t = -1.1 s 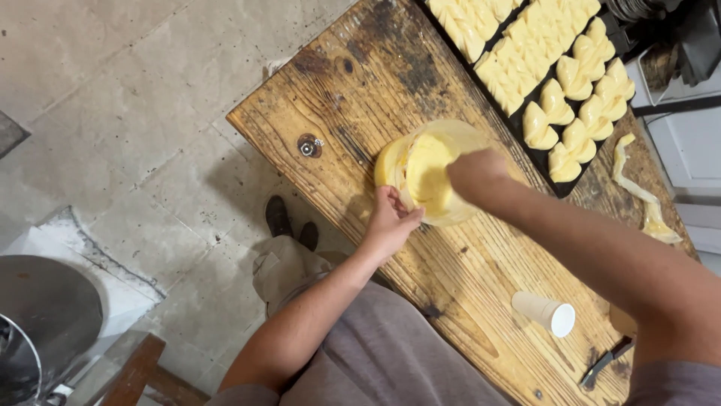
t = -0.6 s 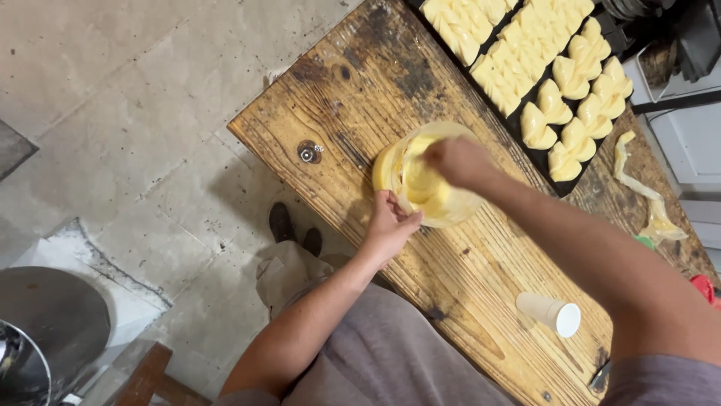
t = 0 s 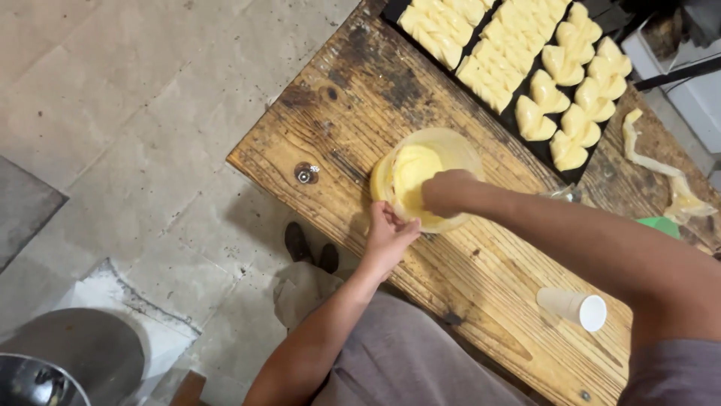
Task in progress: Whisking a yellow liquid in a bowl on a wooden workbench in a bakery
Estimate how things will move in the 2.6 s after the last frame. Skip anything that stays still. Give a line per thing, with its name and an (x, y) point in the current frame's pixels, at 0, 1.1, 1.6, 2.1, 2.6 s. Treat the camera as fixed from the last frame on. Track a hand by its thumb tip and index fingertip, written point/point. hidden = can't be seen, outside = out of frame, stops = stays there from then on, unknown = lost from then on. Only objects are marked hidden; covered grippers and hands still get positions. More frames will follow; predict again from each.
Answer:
metal mixing utensil: hidden hidden (428, 167) (444, 177) (478, 196)
left hand: (416, 217)/(393, 206) (422, 216)/(400, 204) (430, 220)/(405, 219) (394, 220)/(387, 229) (388, 188)/(392, 189)
right hand: (433, 178)/(433, 184) (428, 170)/(427, 174) (432, 170)/(439, 177) (452, 175)/(460, 189) (491, 199)/(487, 214)

